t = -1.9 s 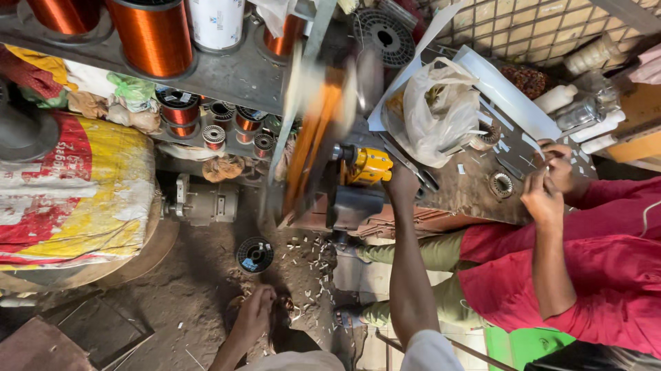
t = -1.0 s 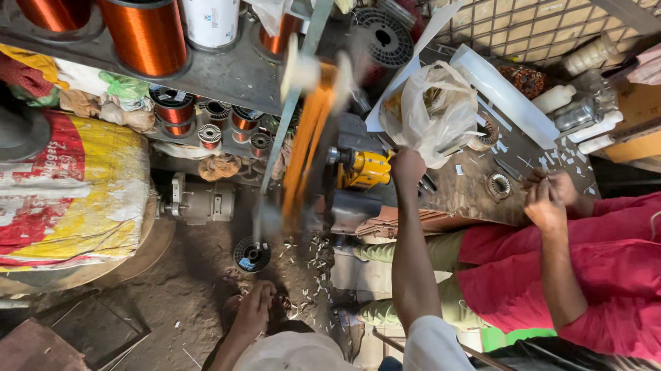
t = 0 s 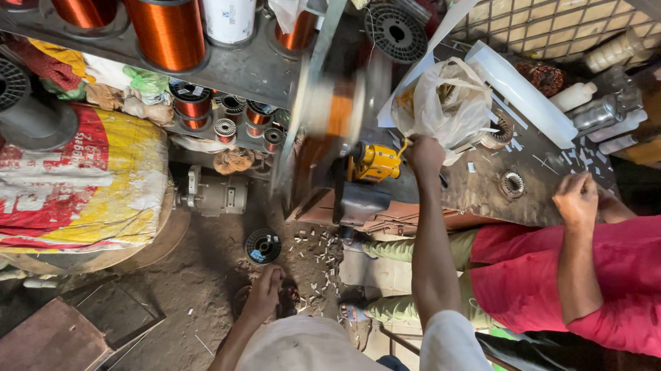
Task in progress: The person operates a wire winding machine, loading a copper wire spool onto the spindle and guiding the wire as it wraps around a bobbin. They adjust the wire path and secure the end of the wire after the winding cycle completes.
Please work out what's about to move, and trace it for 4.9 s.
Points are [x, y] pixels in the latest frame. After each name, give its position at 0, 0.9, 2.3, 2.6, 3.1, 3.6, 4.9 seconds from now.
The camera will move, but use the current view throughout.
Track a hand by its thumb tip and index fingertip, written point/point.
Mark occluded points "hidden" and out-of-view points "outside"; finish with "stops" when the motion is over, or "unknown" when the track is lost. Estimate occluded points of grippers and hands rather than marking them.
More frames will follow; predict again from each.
yellow crank handle: [403, 149] [414, 188] [409, 204] [417, 178] [401, 159] [398, 197] [394, 176]
two-bobbin winding arm with copper coil: [325, 129] [327, 130] [319, 144] [331, 141] [317, 147] [324, 136] [322, 128]
right hand: [406, 146]/[410, 140] [435, 174]/[439, 185] [436, 195]/[432, 212] [443, 154]/[443, 165] [403, 156]/[403, 155] [407, 199]/[407, 212] [401, 187]/[396, 183]

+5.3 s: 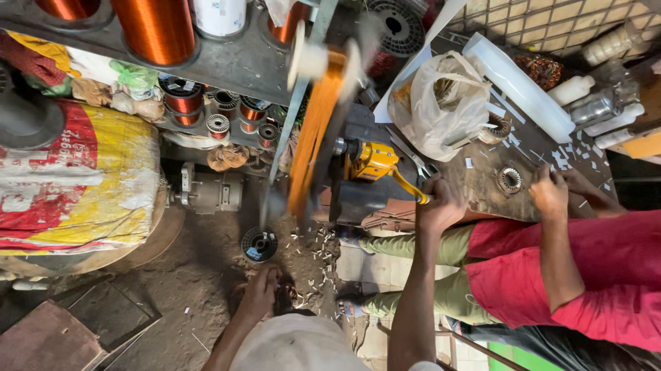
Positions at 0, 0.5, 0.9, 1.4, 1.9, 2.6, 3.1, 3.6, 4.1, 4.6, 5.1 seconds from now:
yellow crank handle: [409, 187] [404, 146] [393, 168] [397, 187] [416, 162] [405, 146] [396, 152] [393, 167] [395, 173] [392, 169] [391, 169]
two-bobbin winding arm with copper coil: [317, 129] [315, 152] [312, 131] [321, 136] [331, 133] [321, 132] [317, 133] [323, 144] [321, 127] stops
left hand: [274, 271]/[277, 269] [276, 266]/[279, 268] [274, 267]/[277, 268] [275, 266]/[278, 267] [278, 265]/[280, 267] [277, 260]/[281, 262] [277, 258]/[281, 259] [277, 255]/[281, 256] [279, 256]/[282, 252] [279, 256]/[281, 255] [278, 261]/[281, 262]
right hand: [434, 178]/[432, 193] [415, 134]/[415, 129] [391, 166]/[395, 160] [407, 197]/[409, 198] [432, 145]/[439, 161] [412, 133]/[415, 131] [397, 149]/[399, 148] [388, 164]/[395, 164] [381, 177]/[391, 168] [379, 177]/[394, 158] [398, 188]/[395, 170]

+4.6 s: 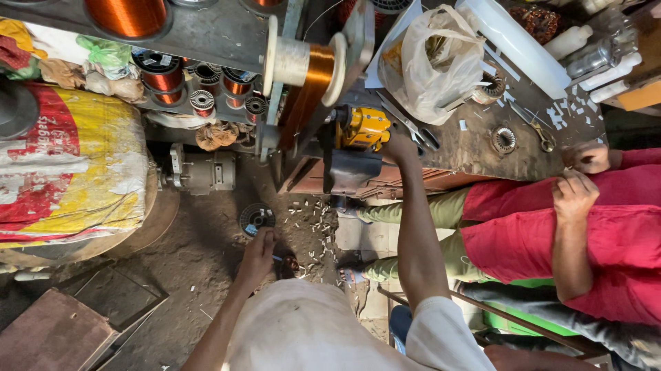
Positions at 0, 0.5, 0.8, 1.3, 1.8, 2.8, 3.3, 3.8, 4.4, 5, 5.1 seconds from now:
two-bobbin winding arm with copper coil: [308, 98] [300, 93] [300, 93] [300, 93] [300, 93] [287, 97] [287, 91] [287, 101] [292, 93] [295, 89] [292, 78]
white tying thread: [322, 14] hidden hidden hidden hidden hidden hidden outside outside outside outside
left hand: [272, 235]/[274, 234] [271, 240]/[275, 241] [275, 260]/[277, 262] [243, 168]/[240, 167] [264, 139]/[261, 133] [278, 134]/[276, 126] [276, 143]/[273, 137] [266, 170]/[263, 161] [276, 163]/[273, 157] [286, 149]/[274, 125] [286, 140]/[266, 108]
right hand: [371, 148]/[386, 126] [391, 157]/[386, 138] [296, 228]/[298, 213] [275, 226]/[272, 220] [274, 236]/[269, 232] [251, 266]/[247, 258] [343, 227]/[334, 213] [305, 32]/[301, 26] [367, 76]/[355, 67] [331, 129]/[313, 115] [323, 128]/[306, 113]

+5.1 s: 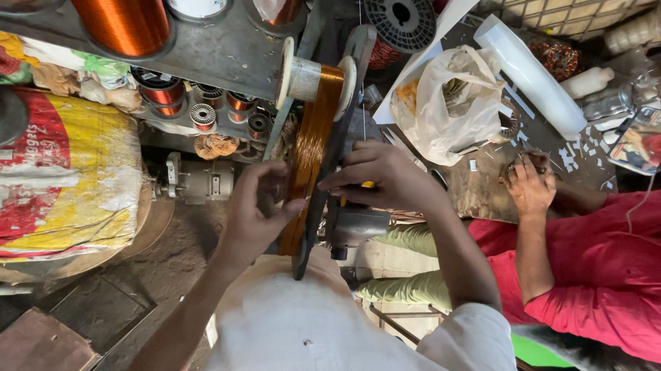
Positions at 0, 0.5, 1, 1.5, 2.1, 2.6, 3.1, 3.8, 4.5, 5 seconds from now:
white tying thread: [365, 124] [343, 133] [303, 195] [296, 196] [293, 185] [312, 181] [302, 190] [305, 196] [301, 194] [299, 185]
left hand: [301, 203]/[283, 169] [317, 209]/[312, 180] [275, 201]/[269, 184] [289, 210]/[274, 183] [279, 195]/[283, 172] [279, 190]/[282, 178] [282, 202]/[289, 180] [302, 215]/[291, 186] [295, 201]/[298, 184] [273, 198]/[277, 188]
right hand: [340, 198]/[324, 185] [323, 197]/[302, 164] [318, 202]/[311, 186] [307, 199]/[302, 188] [299, 195]/[294, 181] [321, 189]/[316, 173] [318, 213]/[305, 196] [320, 204]/[311, 190] [309, 203]/[305, 190] [325, 200]/[318, 180]

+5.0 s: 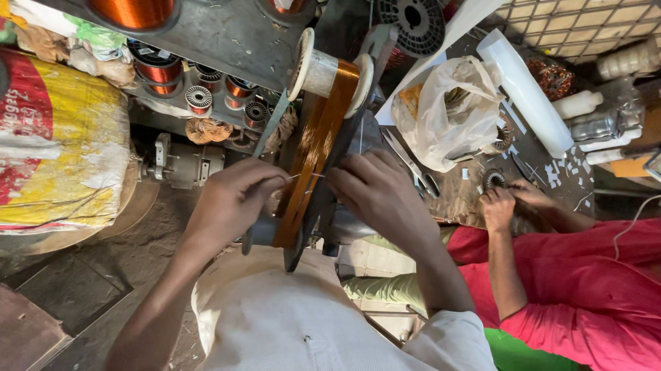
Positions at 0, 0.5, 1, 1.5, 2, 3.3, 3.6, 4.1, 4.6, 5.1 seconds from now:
black-handled scissors: [415, 170] [415, 170] [415, 170] [415, 170] [415, 170] [415, 170] [415, 170] [415, 170] [409, 172] [444, 224]
white tying thread: [308, 175] [317, 167] [311, 178] [311, 176] [322, 179] [310, 180] [317, 177] [315, 179] [302, 187] [306, 185]
left hand: [278, 186]/[283, 176] [311, 185]/[317, 168] [303, 186]/[299, 175] [295, 179]/[295, 169] [311, 185]/[313, 175] [303, 187]/[297, 175] [303, 191]/[303, 174] [291, 197]/[293, 187] [272, 210]/[274, 200] [277, 210]/[280, 200]
right hand: [334, 194]/[330, 172] [323, 193]/[324, 176] [321, 187]/[319, 172] [324, 184]/[326, 170] [318, 206]/[319, 189] [338, 195]/[318, 175] [333, 185]/[327, 163] [433, 169]/[433, 166] [415, 196]/[419, 184] [415, 240]/[422, 234]

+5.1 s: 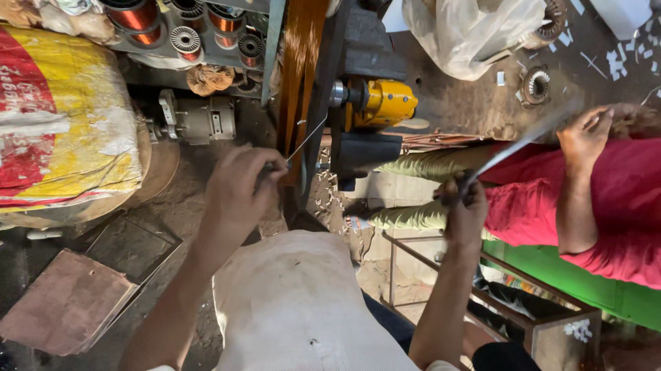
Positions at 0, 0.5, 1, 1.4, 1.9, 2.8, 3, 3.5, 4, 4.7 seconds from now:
two-bobbin winding arm with copper coil: [305, 77] [305, 77] [305, 77] [305, 77] [305, 77] [315, 78] [314, 72] [319, 83] [332, 88] [312, 114]
black-handled scissors: [485, 168] [294, 252] [284, 212] [275, 215] [495, 117] [428, 93] [439, 98] stops
white tying thread: [307, 139] [303, 139] [304, 142] [298, 152] outside hidden hidden hidden hidden hidden
left hand: [277, 172]/[277, 161] [274, 167]/[265, 153] [271, 179]/[257, 173] [262, 186]/[244, 184] [468, 111]/[484, 89] [299, 137]/[295, 123] [305, 134]/[304, 128] [311, 160]/[298, 144] [266, 177]/[275, 148] [264, 212]/[263, 177]
right hand: [450, 189]/[458, 181] [317, 301]/[275, 271] [273, 254]/[264, 221] [260, 283]/[266, 240] [442, 150]/[473, 130] [438, 111]/[445, 99] [401, 166]/[411, 147] [314, 199]/[325, 174] [345, 174]/[343, 159] [316, 137]/[291, 124]

